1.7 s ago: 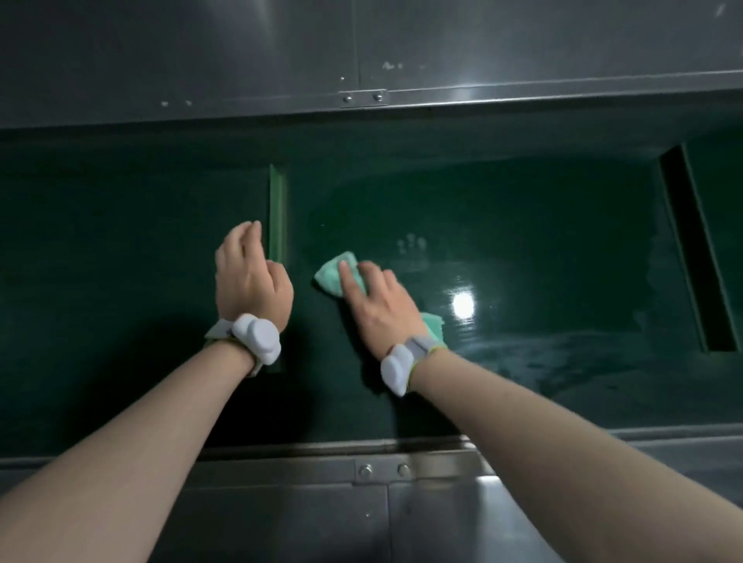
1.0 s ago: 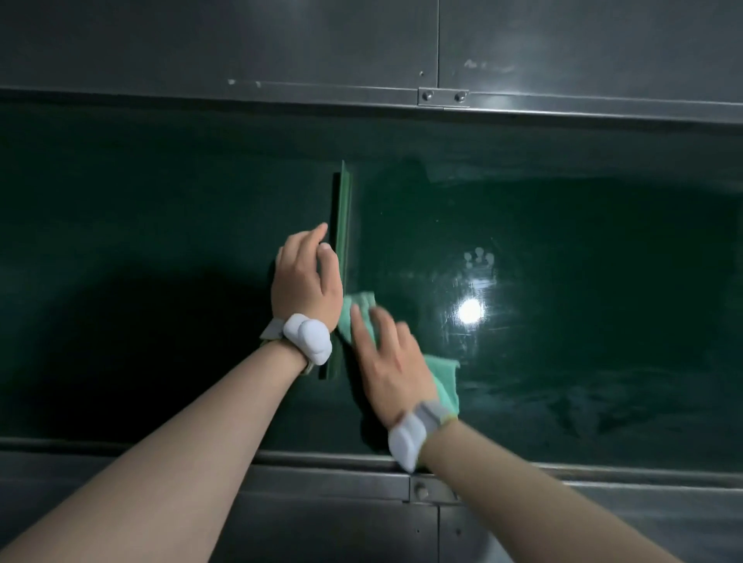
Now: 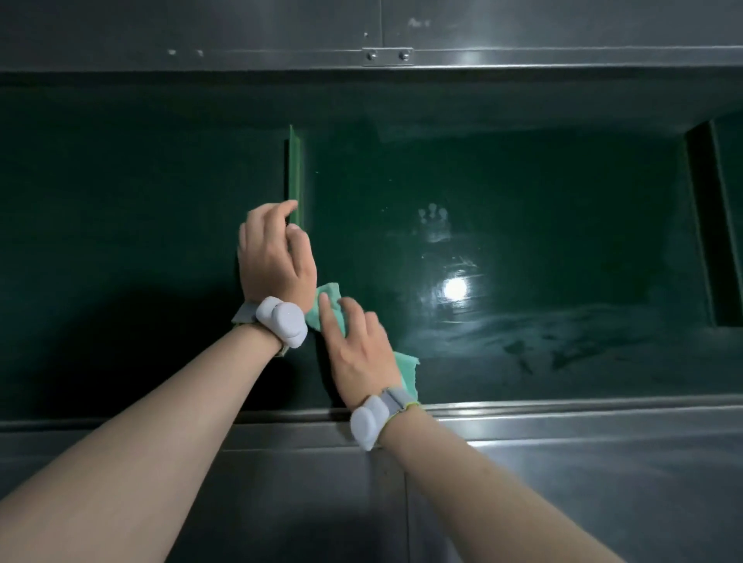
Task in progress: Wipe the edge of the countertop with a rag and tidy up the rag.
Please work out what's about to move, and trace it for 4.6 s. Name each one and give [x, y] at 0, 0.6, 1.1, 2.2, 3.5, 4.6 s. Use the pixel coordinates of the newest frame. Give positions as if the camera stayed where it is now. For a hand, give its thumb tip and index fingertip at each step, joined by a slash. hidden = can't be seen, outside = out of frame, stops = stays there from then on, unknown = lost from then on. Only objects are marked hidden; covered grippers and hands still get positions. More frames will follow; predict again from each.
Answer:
mint green rag: [354, 337] [472, 265] [605, 280] [661, 240] [543, 281] [419, 224]
left hand: [286, 227]/[292, 206] [327, 266]/[326, 246] [410, 278]/[400, 254] [489, 255]/[492, 240] [477, 268]/[474, 246] [319, 223]/[320, 202]
right hand: [353, 338]/[337, 298] [466, 293]/[482, 247] [607, 303]/[626, 262] [662, 271]/[679, 228] [540, 282]/[539, 241] [431, 243]/[421, 201]

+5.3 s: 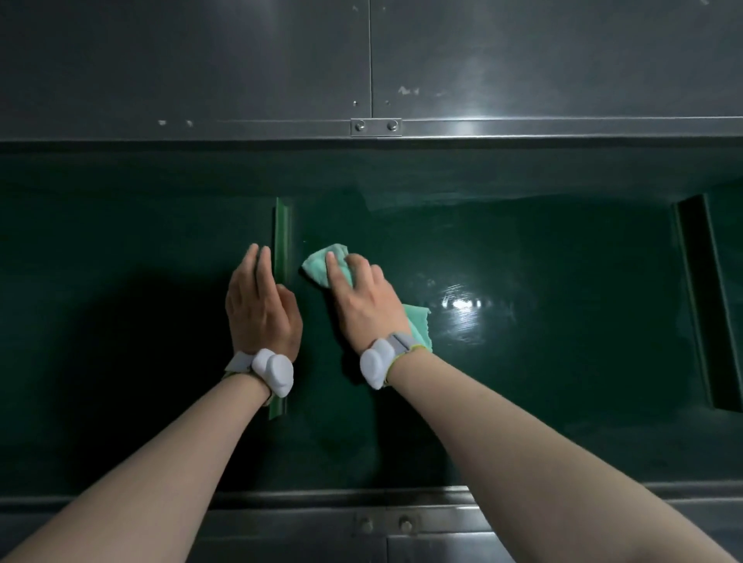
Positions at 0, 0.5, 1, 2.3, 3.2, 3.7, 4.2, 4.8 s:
mint green rag: [341, 275] [419, 272] [522, 340] [563, 410] [663, 257] [633, 349] [482, 239] [496, 213]
left hand: [273, 288]/[261, 252] [277, 297]/[264, 260] [309, 327]/[305, 296] [420, 339]/[414, 310] [440, 317]/[431, 291] [446, 301]/[431, 284] [379, 275]/[369, 251] [378, 273]/[374, 254]
right hand: [357, 293]/[343, 253] [426, 303]/[431, 257] [532, 369]/[535, 321] [554, 417]/[563, 368] [671, 283]/[694, 244] [624, 371]/[648, 330] [473, 248]/[482, 201] [498, 239]/[506, 192]

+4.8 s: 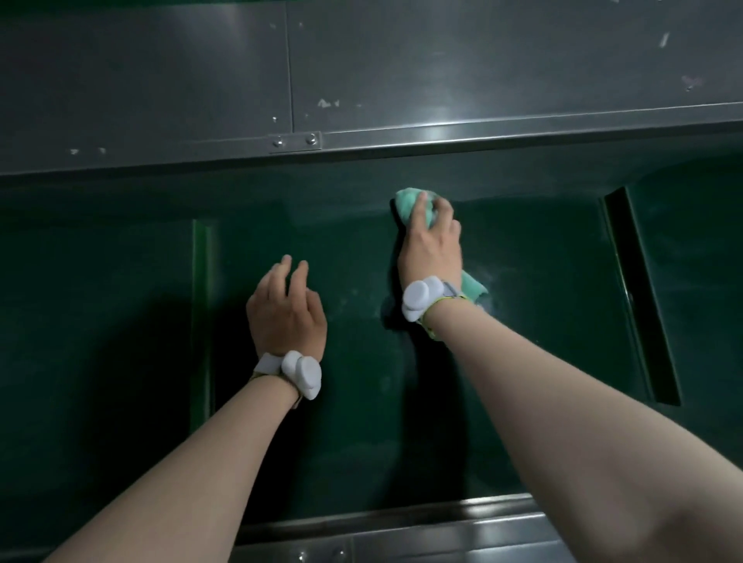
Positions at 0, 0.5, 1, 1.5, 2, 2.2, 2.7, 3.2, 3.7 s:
mint green rag: [423, 218] [369, 205] [515, 254] [418, 335] [463, 384] [470, 404] [497, 449] outside outside
left hand: [302, 289]/[301, 269] [238, 321]/[233, 283] [298, 351]/[295, 321] [414, 319]/[382, 312] [435, 313]/[425, 311] [431, 329]/[419, 329] [444, 408]/[424, 402] outside outside
right hand: [427, 245]/[430, 197] [383, 224]/[374, 182] [516, 278]/[524, 231] [425, 366]/[418, 316] [466, 379]/[469, 371] [471, 401]/[479, 378] [522, 464]/[526, 450] outside outside

